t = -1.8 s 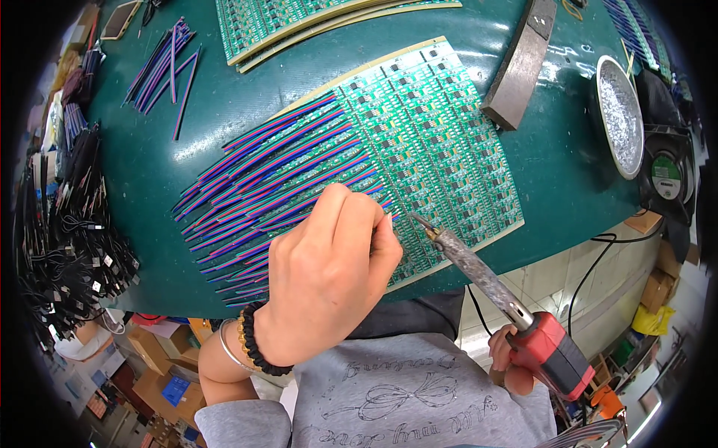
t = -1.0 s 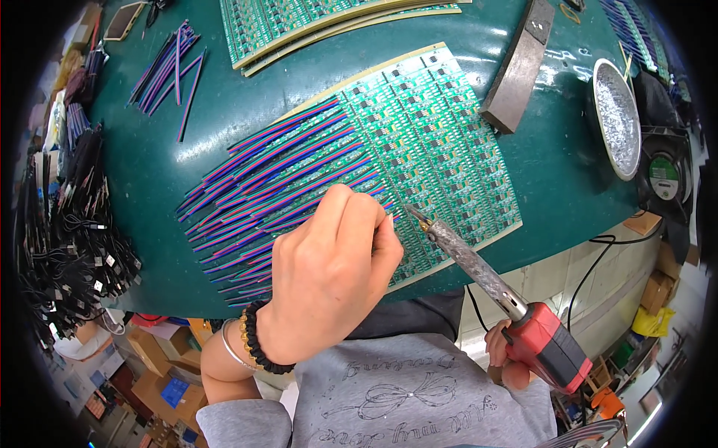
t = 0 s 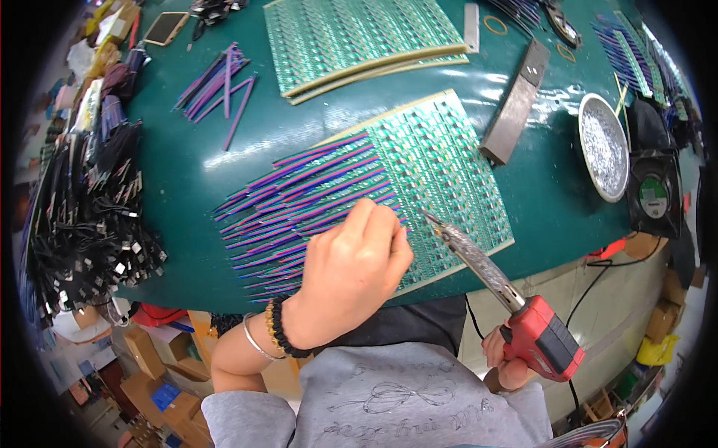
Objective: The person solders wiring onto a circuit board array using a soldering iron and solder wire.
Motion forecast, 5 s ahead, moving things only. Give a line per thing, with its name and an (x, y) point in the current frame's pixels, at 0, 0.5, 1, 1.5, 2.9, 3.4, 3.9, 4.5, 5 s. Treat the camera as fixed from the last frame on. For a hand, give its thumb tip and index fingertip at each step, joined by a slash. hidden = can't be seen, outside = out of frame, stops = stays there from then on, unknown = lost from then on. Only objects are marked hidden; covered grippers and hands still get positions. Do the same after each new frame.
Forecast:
red soldering gun: (518, 306) (533, 283) (543, 311) (540, 330) (517, 340) (524, 348) (521, 341) (535, 294) (535, 300)
short multicolored ribbon wire: (240, 113) (249, 86) (387, 270) (382, 259) (403, 249) (404, 248) (403, 250) (383, 255) (383, 255)
left hand: (398, 232)/(386, 237) (250, 93)/(240, 93) (401, 261)/(395, 261) (398, 244)/(388, 249) (402, 248)/(391, 251) (403, 248)/(392, 250) (396, 248)/(388, 248) (228, 98)/(218, 93) (228, 91)/(231, 85)
right hand: (489, 361)/(492, 362) (536, 354)/(523, 296) (531, 381)/(515, 312) (533, 414)/(514, 340) (504, 400)/(494, 374) (534, 399)/(505, 381) (512, 403)/(502, 382) (537, 362)/(524, 305) (534, 370)/(524, 309)

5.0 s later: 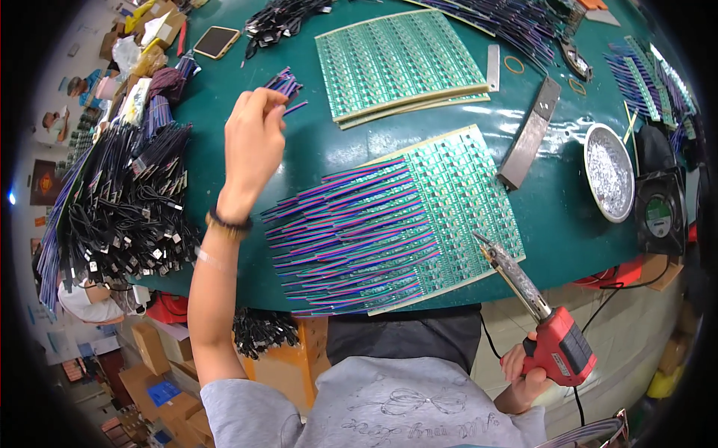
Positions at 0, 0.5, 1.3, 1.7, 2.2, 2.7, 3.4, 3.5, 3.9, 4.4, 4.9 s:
red soldering gun: (544, 316) (549, 339) (538, 333) (515, 277) (510, 267) (530, 273) (555, 352) (556, 357) (530, 355) (534, 352) (529, 356)
short multicolored ribbon wire: (273, 99) (414, 274) (414, 284) (428, 329) (453, 335) (443, 330) (418, 278) (419, 278) (423, 276) (422, 276) (416, 277)
left hand: (280, 108)/(282, 103) (425, 268)/(419, 268) (426, 275)/(422, 275) (448, 329)/(445, 322) (448, 336)/(451, 332) (451, 329)/(449, 325) (427, 265)/(421, 266) stops
right hand: (540, 382)/(533, 326) (534, 411)/(527, 342) (529, 396)/(514, 341) (459, 336)/(461, 325) (460, 340)/(467, 329) (468, 332)/(474, 315) (523, 429)/(526, 347) (526, 432)/(529, 351) (503, 420)/(502, 395) (506, 409)/(508, 392) (500, 422)/(503, 397)

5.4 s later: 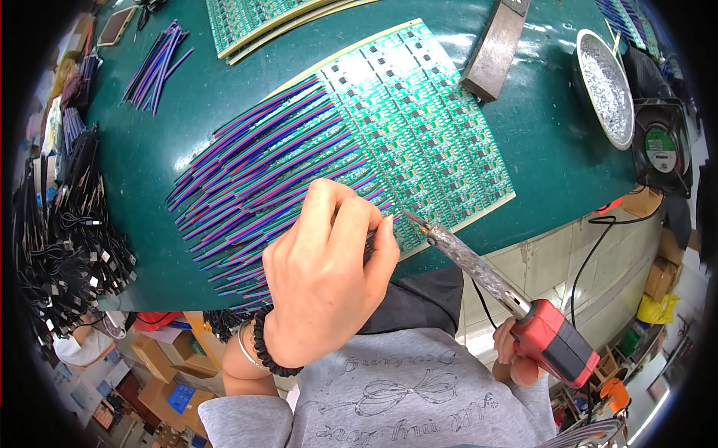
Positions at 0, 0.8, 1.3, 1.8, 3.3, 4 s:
red soldering gun: (523, 310) (511, 320) (518, 317) (518, 317) (537, 262) (543, 274)
short multicolored ribbon wire: hidden hidden hidden hidden (191, 64) (201, 97)
short multicolored ribbon wire: hidden hidden hidden hidden (194, 60) (205, 91)
short multicolored ribbon wire: hidden hidden hidden hidden (193, 63) (206, 97)
short multicolored ribbon wire: hidden hidden hidden hidden (192, 60) (204, 90)
left hand: (381, 222)/(370, 228) (382, 221)/(371, 227) (381, 221)/(370, 228) (382, 222)/(371, 229) (184, 75)/(180, 76) (192, 107)/(190, 105)
right hand: (502, 388)/(501, 342) (490, 389)/(519, 344) (488, 390)/(502, 339) (491, 391)/(501, 349) (538, 342)/(525, 272) (536, 355)/(522, 279)

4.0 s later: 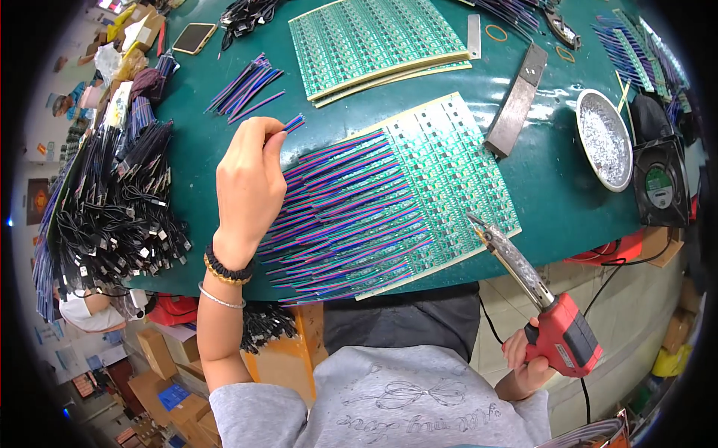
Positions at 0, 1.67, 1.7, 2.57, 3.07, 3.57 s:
red soldering gun: (546, 302) (555, 314) (554, 316) (531, 346) (537, 354) (536, 353)
short multicolored ribbon wire: (287, 127) (412, 277) (404, 279) (412, 272) stops
short multicolored ribbon wire: (291, 123) (269, 137) stops
short multicolored ribbon wire: (292, 128) (292, 160) stops
short multicolored ribbon wire: (289, 122) (256, 138) stops
left hand: (278, 133)/(277, 131) (400, 264)/(398, 258) (410, 267)/(406, 261) (416, 259)/(412, 261) stops
right hand: (537, 374)/(529, 308) (541, 386)/(532, 314) (541, 387)/(530, 315) (522, 405)/(512, 384) (522, 421)/(513, 391) (509, 423)/(504, 385)

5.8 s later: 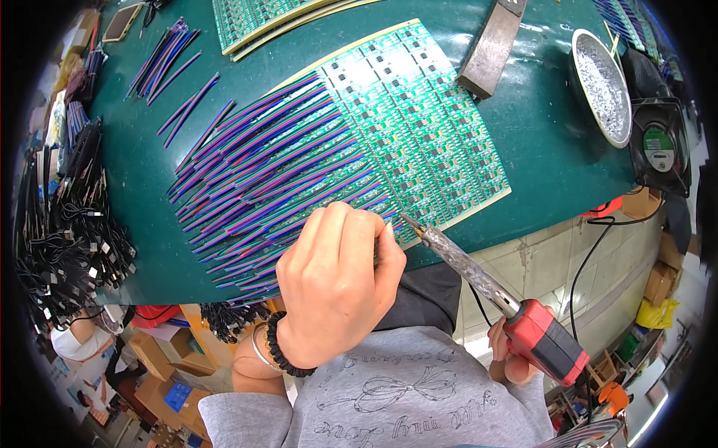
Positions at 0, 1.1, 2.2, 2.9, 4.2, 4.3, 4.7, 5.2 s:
red soldering gun: (514, 310) (539, 280) (530, 321) (511, 326) (518, 326) (520, 327) (625, 322) (568, 306)
short multicolored ribbon wire: (188, 109) (206, 89) (381, 249) (381, 248) (382, 245) (382, 245) (371, 252) (406, 234)
right hand: (496, 387)/(508, 330) (539, 352)/(525, 286) (508, 379)/(508, 356) (496, 397)/(508, 338) (498, 392)/(500, 351) (501, 391)/(499, 353) (564, 332)/(558, 338) (553, 395)/(536, 311)

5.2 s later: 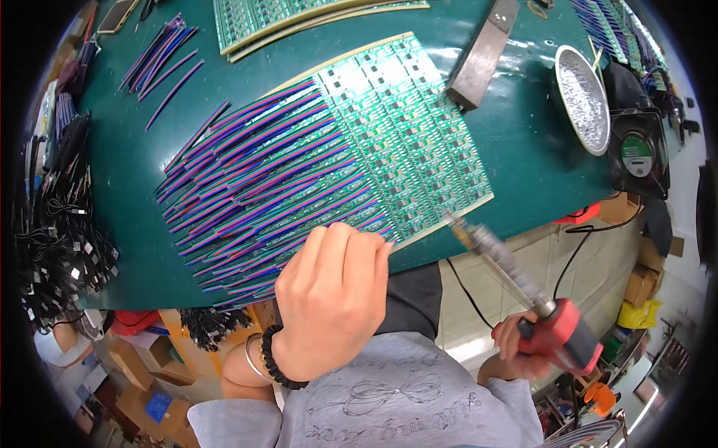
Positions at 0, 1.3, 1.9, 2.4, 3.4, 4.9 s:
red soldering gun: (546, 308) (530, 262) (525, 234) (512, 215) (499, 220) (503, 209)
short multicolored ribbon wire: (388, 243) (359, 262) (359, 262) hidden hidden hidden
short multicolored ribbon wire: (196, 134) (196, 134) (210, 75) (312, 87) (326, 81) hidden
left hand: (380, 247)/(370, 254) (237, 171)/(227, 167) (210, 98)/(214, 84) (334, 94)/(313, 96) (333, 100)/(316, 96) unknown
right hand: (538, 392)/(514, 314) (540, 337)/(514, 271) (536, 314)/(508, 242) (534, 331)/(484, 276) (538, 319)/(501, 299) (537, 305)/(500, 286)

